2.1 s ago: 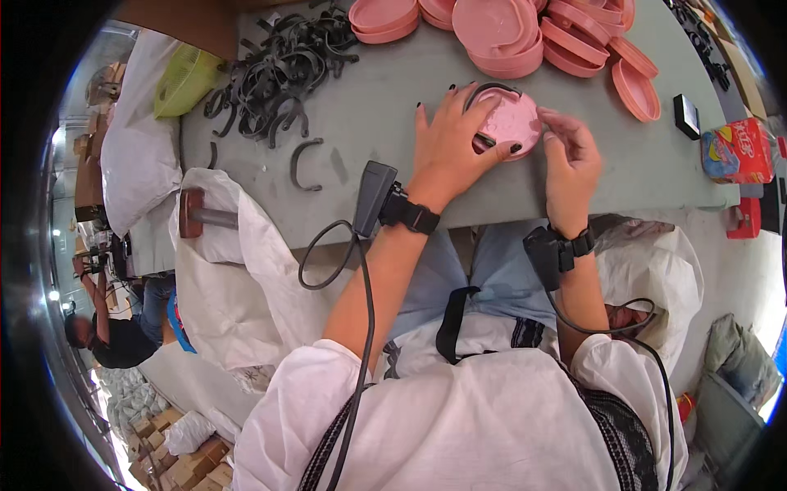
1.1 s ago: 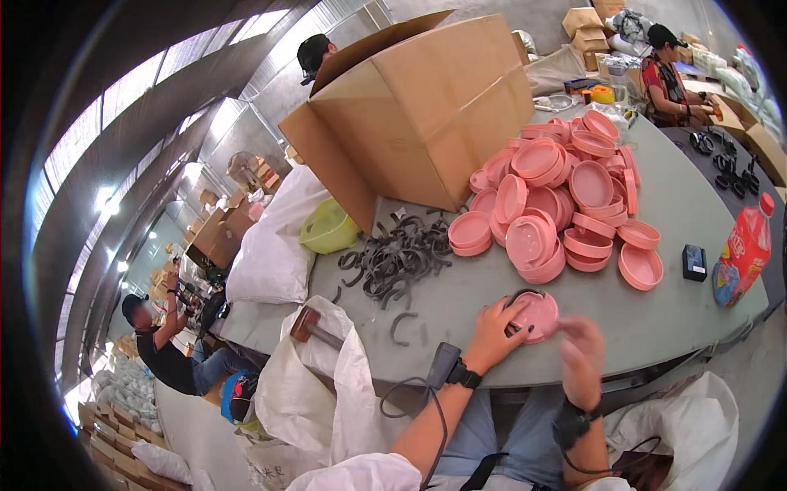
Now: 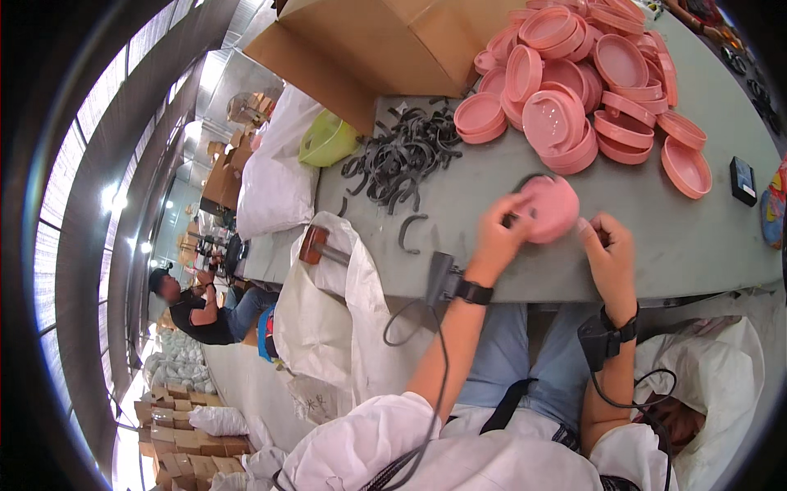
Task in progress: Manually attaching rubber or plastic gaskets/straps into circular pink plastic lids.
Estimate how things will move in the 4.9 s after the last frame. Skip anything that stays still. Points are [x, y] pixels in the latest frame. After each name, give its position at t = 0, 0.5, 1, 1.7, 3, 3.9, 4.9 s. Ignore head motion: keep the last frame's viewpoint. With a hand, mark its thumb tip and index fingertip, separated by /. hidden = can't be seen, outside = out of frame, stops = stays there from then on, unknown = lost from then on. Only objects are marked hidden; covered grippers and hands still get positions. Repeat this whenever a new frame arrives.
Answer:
pink round lid with black strap: [546, 209] [294, 296] hidden hidden hidden hidden hidden
pink round lid: [551, 122] [551, 122] [551, 122] [551, 122] [515, 145] [509, 229] [501, 227]
black curved strap: [403, 230] [403, 230] [403, 230] [531, 249] [594, 238] [510, 249] [497, 236]
left hand: [538, 227]/[529, 199] [287, 306]/[288, 306] [340, 279]/[336, 274] [520, 251]/[521, 248] [492, 129]/[475, 130] [517, 266]/[505, 229] [502, 255]/[502, 236]
right hand: [581, 225]/[589, 241] [596, 220]/[605, 241] [589, 222]/[598, 241] [552, 247]/[551, 220] [626, 215]/[615, 227] [517, 254]/[525, 246] [517, 257]/[517, 237]

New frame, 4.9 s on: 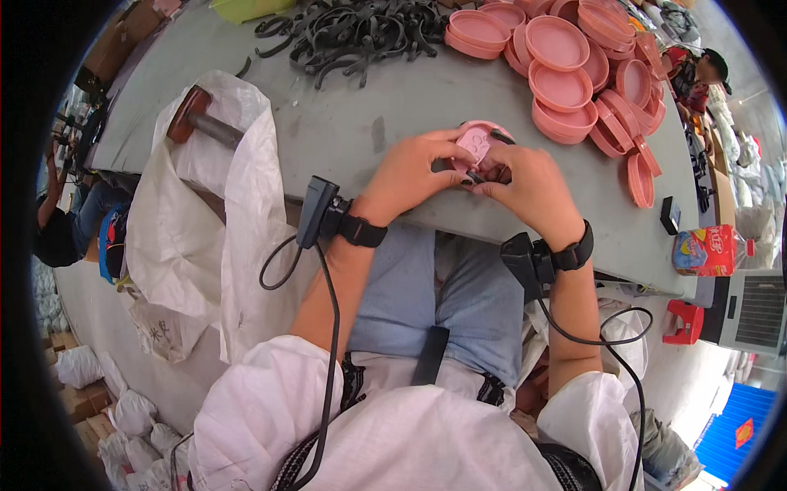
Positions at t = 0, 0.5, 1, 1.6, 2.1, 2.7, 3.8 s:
pink round lid: [482, 152] [482, 152] [477, 155] [480, 156] [485, 163] [495, 162] [497, 167]
black curved strap: [489, 162] [494, 157] [493, 159] [498, 160] [514, 179] [526, 178] [533, 181]
left hand: [463, 182]/[468, 162] [463, 177]/[471, 162] [477, 200]/[469, 154] [488, 194]/[471, 160] stops
right hand: [482, 190]/[488, 170] [481, 188]/[490, 169] [470, 179]/[486, 166] [474, 175]/[491, 168] [511, 150]/[522, 142] [527, 139]/[534, 147] [510, 148]/[529, 143]

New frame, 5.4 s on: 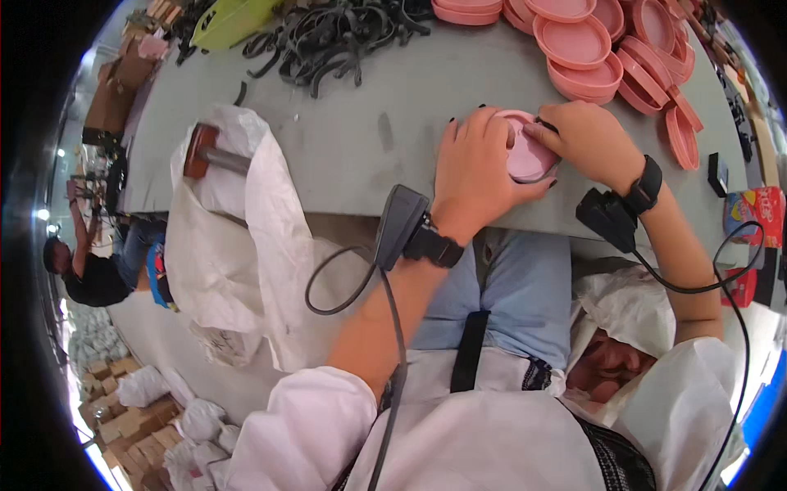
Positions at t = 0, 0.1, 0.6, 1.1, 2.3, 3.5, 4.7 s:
black curved strap: [541, 176] [539, 185] [536, 182] [533, 184] [539, 178] [555, 179] [570, 174]
left hand: [540, 185]/[509, 143] [536, 189]/[509, 142] [532, 188]/[507, 142] [527, 185]/[503, 142] [523, 191]/[499, 149] [516, 182]/[501, 158] [526, 181]/[506, 151]
right hand: [533, 129]/[552, 128] [532, 132]/[550, 135] [539, 132]/[554, 132] [551, 142]/[557, 139] [546, 120]/[556, 120] [546, 130]/[566, 124] [548, 127]/[569, 127]

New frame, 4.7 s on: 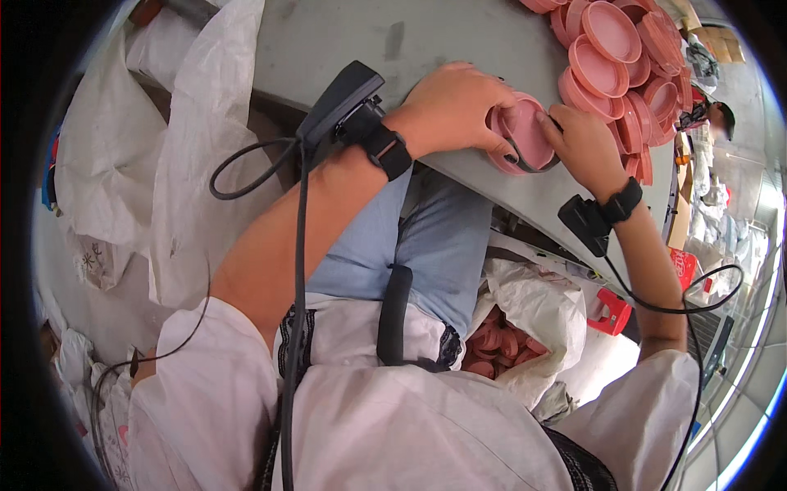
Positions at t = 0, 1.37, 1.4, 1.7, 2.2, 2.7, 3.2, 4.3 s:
pink round lid: [521, 133] [508, 129] [504, 127] [424, 107] hidden hidden hidden hidden
black curved strap: [541, 167] [524, 100] [521, 98] [399, 59] hidden hidden hidden hidden
pink round lid: [598, 68] [598, 68] [598, 68] [598, 68] [596, 68] [608, 85] [491, 95] [483, 112]
left hand: [504, 155]/[496, 120] [494, 103]/[495, 82] [497, 104]/[496, 82] [384, 92]/[399, 53] [165, 146]/[147, 130] [299, 66]/[302, 34] [402, 107]/[401, 48] [483, 148]/[475, 94]
right hand: [539, 120]/[551, 129] [538, 101]/[531, 93] [539, 101]/[534, 93] [571, 117]/[577, 107] [565, 90]/[584, 81] [600, 88]/[603, 84] [547, 94]/[522, 83] outside

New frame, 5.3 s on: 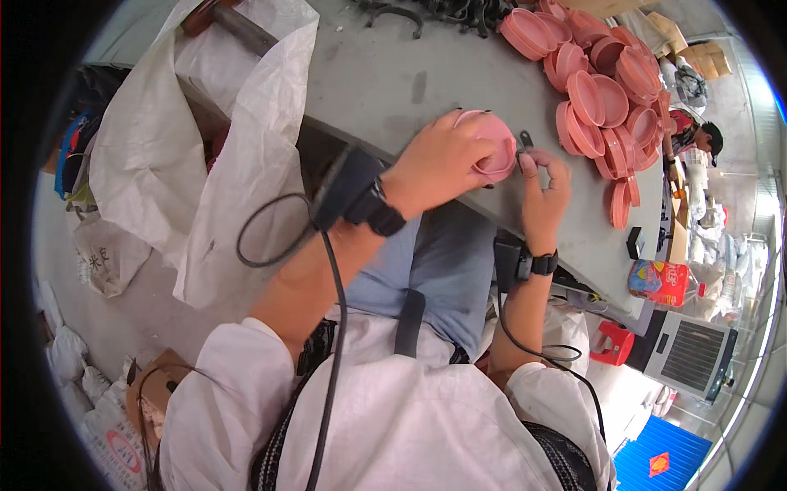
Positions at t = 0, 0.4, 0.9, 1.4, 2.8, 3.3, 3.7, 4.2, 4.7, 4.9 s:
black curved strap: [525, 147] [518, 154] [515, 142] [502, 133] hidden [483, 147] [472, 157] [472, 162] [499, 147] [498, 144]
left hand: [484, 180]/[476, 161] [444, 124]/[449, 118] [481, 184]/[474, 144] [478, 187]/[466, 151] [480, 189]/[469, 144] [467, 194]/[480, 129] [483, 194]/[481, 133] [480, 187]/[481, 139] [481, 177]/[463, 157] [478, 175]/[463, 154]
right hand: [525, 159]/[529, 158] [500, 187]/[503, 176] [498, 179]/[508, 163] [492, 183]/[496, 166] [477, 180]/[478, 162] [469, 172]/[484, 160] [462, 180]/[476, 168] [463, 183]/[477, 167] [486, 128]/[482, 108] [483, 129]/[475, 107]

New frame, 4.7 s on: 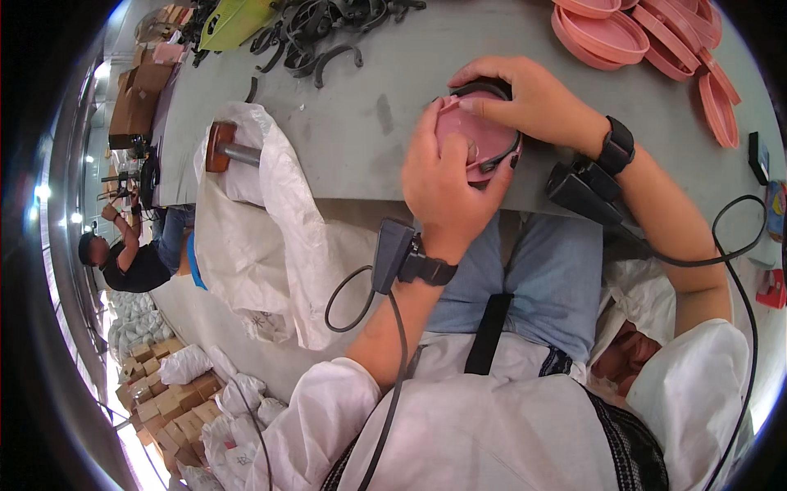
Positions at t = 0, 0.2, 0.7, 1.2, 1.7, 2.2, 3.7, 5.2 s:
pink round lid: [477, 136] [479, 133] [500, 133] [501, 124] [494, 122] [485, 140] hidden hidden
black curved strap: [504, 117] [503, 113] [505, 109] [507, 106] [504, 111] [482, 165] hidden hidden
black curved strap: [334, 53] [334, 53] [334, 53] [334, 53] [334, 53] [334, 53] [334, 53] [435, 95]
left hand: [506, 162]/[468, 154] [505, 160]/[469, 149] [524, 164]/[488, 125] [530, 152]/[489, 119] [527, 147]/[475, 99] [452, 122]/[451, 82] [275, 230]/[254, 224] [487, 154]/[433, 119]
right hand: [471, 108]/[458, 86] [470, 110]/[452, 90] [481, 107]/[501, 85] [484, 87]/[500, 81] [505, 58]/[481, 64] [484, 78]/[481, 70] [442, 45]/[434, 25] [478, 142]/[469, 114]

